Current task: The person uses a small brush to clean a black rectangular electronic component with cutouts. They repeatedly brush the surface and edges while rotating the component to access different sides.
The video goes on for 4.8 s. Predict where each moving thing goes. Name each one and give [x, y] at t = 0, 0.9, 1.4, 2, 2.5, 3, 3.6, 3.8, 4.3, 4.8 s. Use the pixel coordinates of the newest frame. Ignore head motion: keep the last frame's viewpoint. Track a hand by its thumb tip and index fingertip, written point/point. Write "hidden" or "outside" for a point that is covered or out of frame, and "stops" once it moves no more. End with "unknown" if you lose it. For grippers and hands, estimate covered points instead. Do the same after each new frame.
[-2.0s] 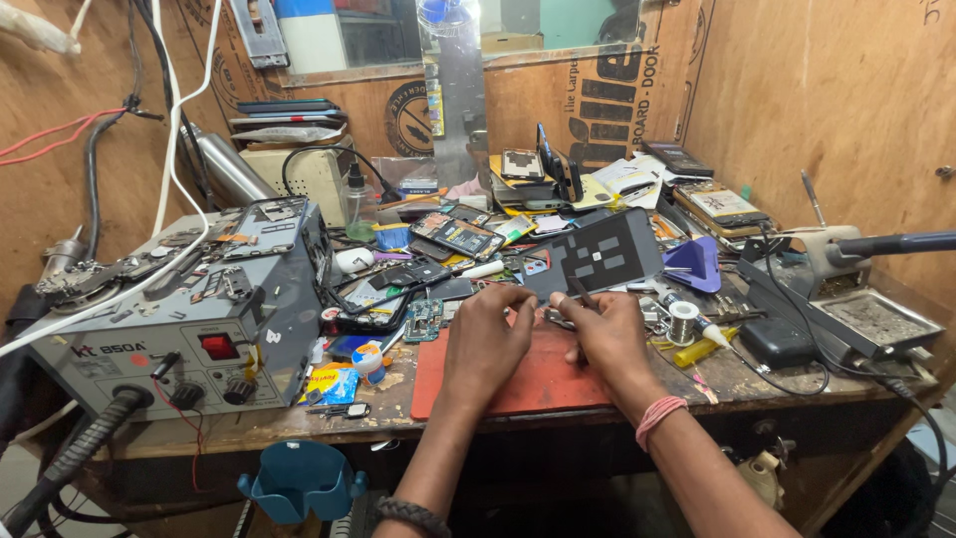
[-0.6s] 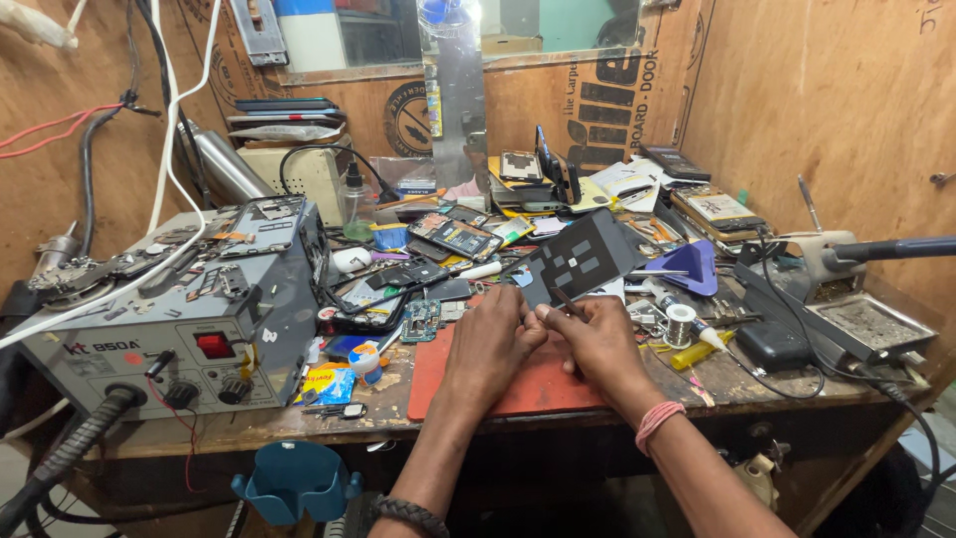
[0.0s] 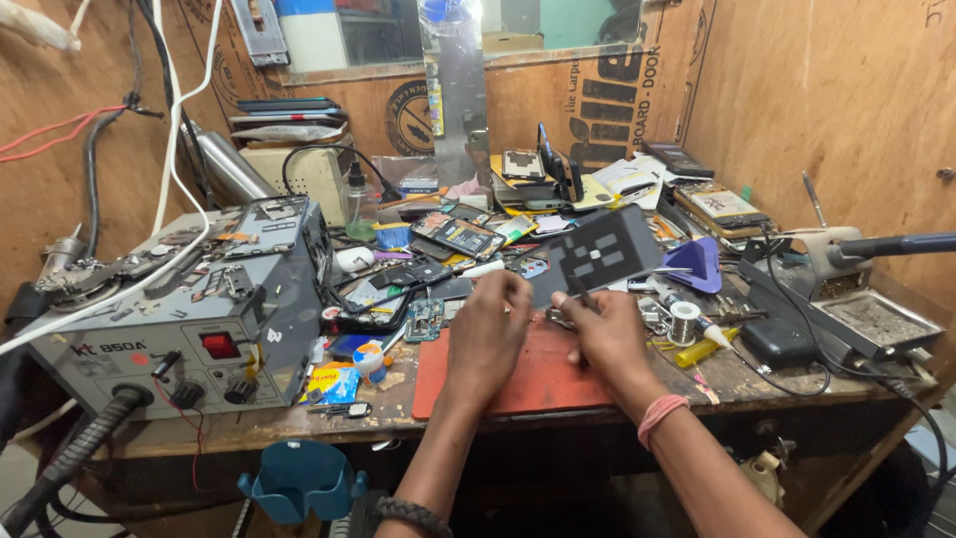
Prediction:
black phone back cover with cutouts: [589, 257] [599, 255] [598, 257] [562, 256] [534, 281] [513, 271] [476, 255] [470, 256] [477, 250] [477, 249]
small thin dark brush tool: [584, 297] [593, 296] [593, 297] [598, 289] [607, 292] [600, 289] hidden hidden hidden hidden
left hand: [524, 288]/[517, 295] [520, 301]/[515, 297] [518, 304]/[513, 297] [497, 282]/[494, 274] [460, 272]/[469, 266] [508, 293]/[469, 260] [505, 287]/[507, 287] stops
right hand: [555, 296]/[567, 324] [563, 292]/[568, 320] [559, 293]/[563, 316] [567, 283]/[566, 295] [573, 285]/[577, 294] [572, 284]/[574, 303] [563, 289]/[554, 303] [542, 301]/[539, 312] [536, 310]/[533, 310] [536, 310]/[527, 315]

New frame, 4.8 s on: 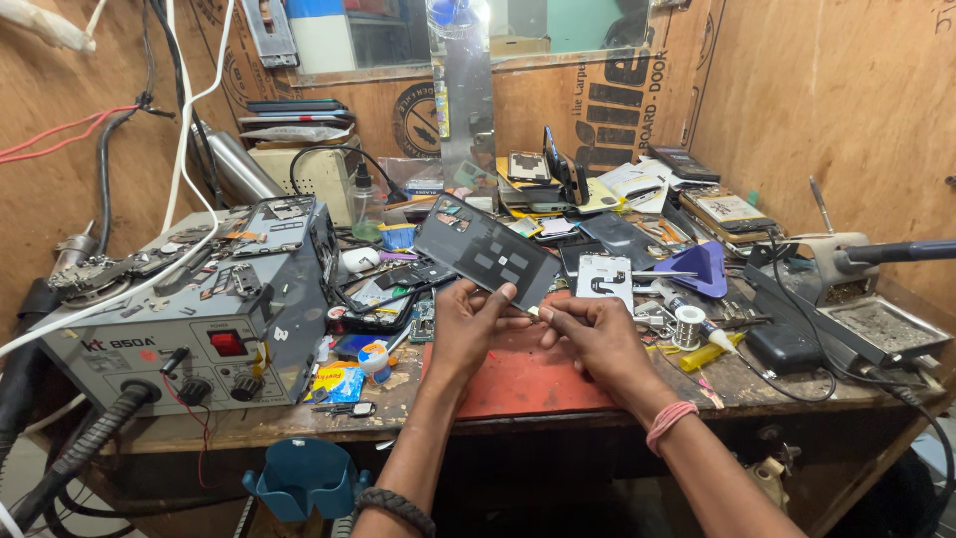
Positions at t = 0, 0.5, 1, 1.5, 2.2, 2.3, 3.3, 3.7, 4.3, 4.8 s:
black phone back cover with cutouts: [487, 251] [482, 255] [486, 250] [490, 251] [487, 254] [488, 253] [507, 273] [503, 266] [506, 260] [553, 249]
left hand: [510, 285]/[517, 283] [508, 285]/[515, 279] [510, 285]/[515, 283] [512, 287]/[515, 283] [511, 285]/[513, 287] [511, 285]/[513, 285] [526, 298]/[523, 270] [529, 302]/[527, 298] [510, 284]/[512, 284] [507, 279]/[514, 277]
right hand: [545, 312]/[536, 317] [554, 302]/[542, 304] [547, 309]/[537, 309] [545, 315]/[536, 324] [554, 298]/[549, 319] [558, 293]/[558, 317] [549, 307]/[543, 296] [554, 304]/[544, 299] [598, 284]/[594, 294] [561, 291]/[561, 310]

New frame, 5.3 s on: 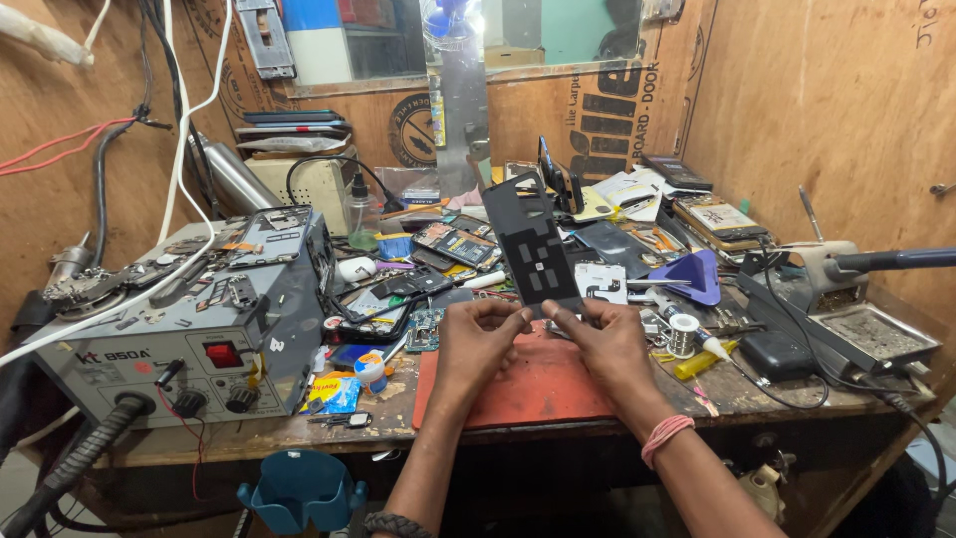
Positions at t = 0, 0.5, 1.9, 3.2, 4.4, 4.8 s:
black phone back cover with cutouts: [530, 242] [533, 257] [559, 247] [538, 252] [525, 260] [550, 248]
left hand: [526, 312]/[523, 316] [523, 319]/[521, 326] [515, 304]/[511, 297] [510, 317]/[506, 314] [511, 319]/[505, 326] [508, 311]/[504, 308]
right hand: [547, 308]/[546, 320] [536, 327]/[554, 346] [554, 306]/[551, 335] [544, 318]/[556, 348] [538, 322]/[543, 321] [548, 314]/[553, 344]

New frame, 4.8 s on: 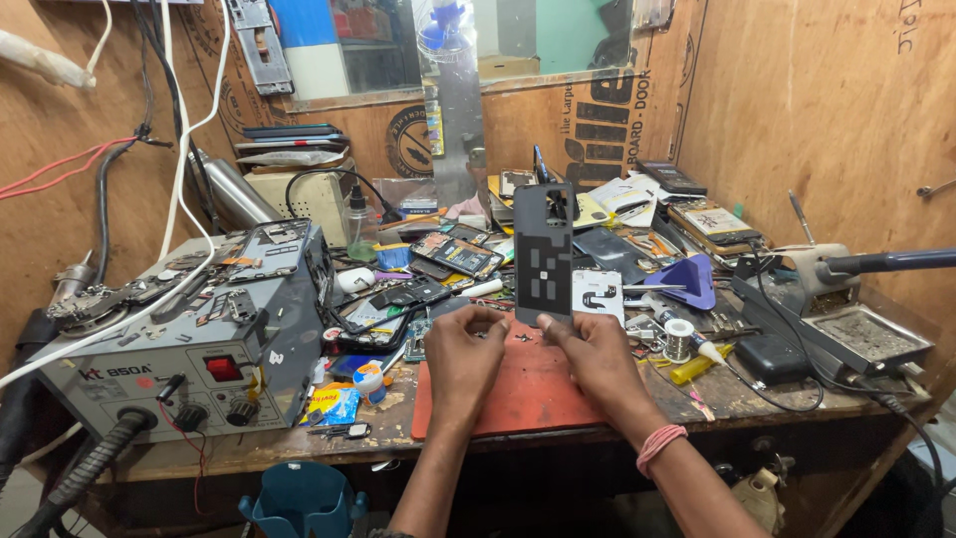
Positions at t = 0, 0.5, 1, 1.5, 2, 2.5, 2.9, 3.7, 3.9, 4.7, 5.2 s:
black phone back cover with cutouts: [544, 256] [558, 252] [563, 252] [561, 252] [547, 253] [512, 264] [517, 259] [534, 266] [543, 270] [539, 272] [546, 277]
left hand: [503, 319]/[499, 316] [504, 317]/[508, 300] [510, 308]/[515, 296] [528, 318]/[521, 318] [508, 300]/[513, 303] [512, 307]/[514, 303] [507, 305]/[507, 304] [514, 314]/[513, 298] [516, 316]/[516, 300] [512, 315]/[512, 307] [513, 317]/[516, 312]
right hand: [543, 321]/[549, 351] [549, 312]/[555, 344] [552, 309]/[547, 335] [558, 301]/[562, 335] [577, 291]/[578, 324] [578, 293]/[554, 317] [540, 329]/[538, 327] [544, 331]/[540, 324] [544, 336]/[538, 334] [543, 333]/[539, 326] [542, 340]/[535, 338]

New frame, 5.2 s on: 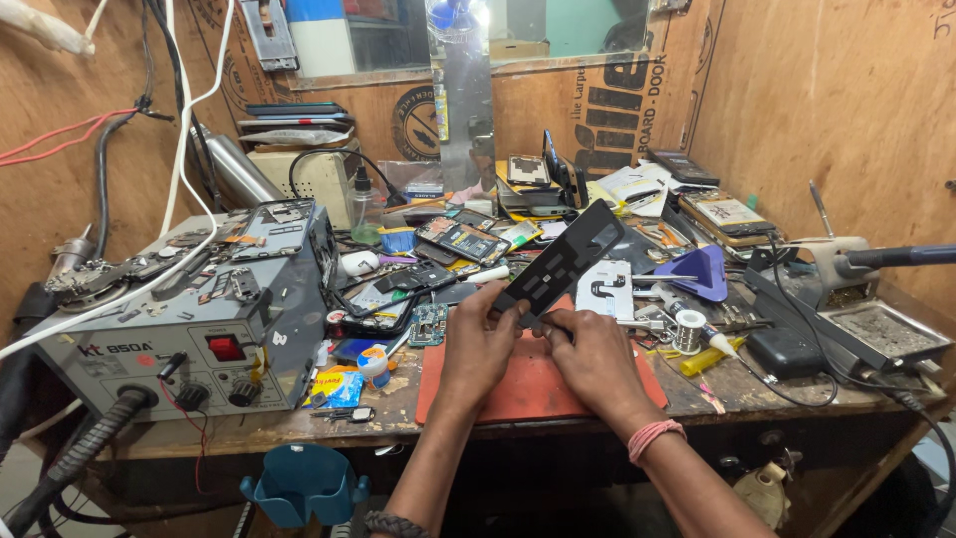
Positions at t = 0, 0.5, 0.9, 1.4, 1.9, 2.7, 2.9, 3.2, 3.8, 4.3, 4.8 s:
black phone back cover with cutouts: [557, 265] [535, 252] [527, 250] [525, 249] [520, 249] [532, 255] [537, 250] [541, 256] [567, 249] [573, 251] [577, 276]
left hand: [523, 304]/[526, 299] [520, 296]/[520, 288] [516, 295]/[518, 292] [518, 297]/[517, 294] [520, 293]/[519, 291] [544, 312]/[539, 306] [542, 316]/[541, 310] [541, 324]/[546, 311] [527, 312]/[534, 298] [531, 310]/[535, 320] [514, 303]/[510, 299]
right hand: [551, 328]/[543, 326] [545, 327]/[544, 321] [545, 327]/[540, 336] [543, 324]/[545, 345] [541, 321]/[534, 329] [557, 306]/[555, 309] [559, 307]/[557, 311] [561, 303]/[562, 307] [570, 299]/[570, 304] [563, 298]/[570, 301] [551, 315]/[558, 305]

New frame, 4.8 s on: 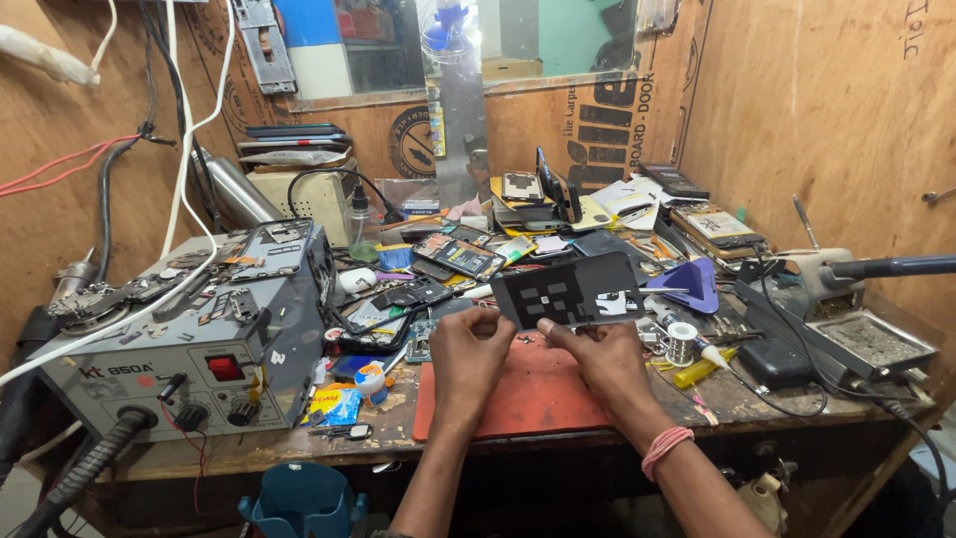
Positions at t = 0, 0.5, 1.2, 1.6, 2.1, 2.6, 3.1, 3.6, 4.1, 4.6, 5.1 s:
black phone back cover with cutouts: [568, 290] [588, 283] [578, 287] [575, 291] [563, 296] [577, 290] [576, 289] [560, 297] [582, 286] stops
left hand: [507, 318]/[503, 314] [498, 325]/[491, 322] [514, 321]/[511, 318] [504, 319]/[508, 320] [506, 322]/[498, 338] [502, 322]/[497, 314] [510, 318]/[504, 313] [510, 331]/[499, 334] [500, 317]/[499, 316] [517, 318]/[507, 315] [466, 299]/[483, 320]
right hand: [544, 329]/[550, 319] [561, 316]/[567, 326] [551, 318]/[555, 329] [547, 319]/[553, 331] [541, 325]/[548, 340] [549, 319]/[554, 333] [549, 319]/[551, 326] [538, 328]/[539, 326] [552, 311]/[561, 331] [551, 316]/[555, 326] [554, 315]/[586, 350]

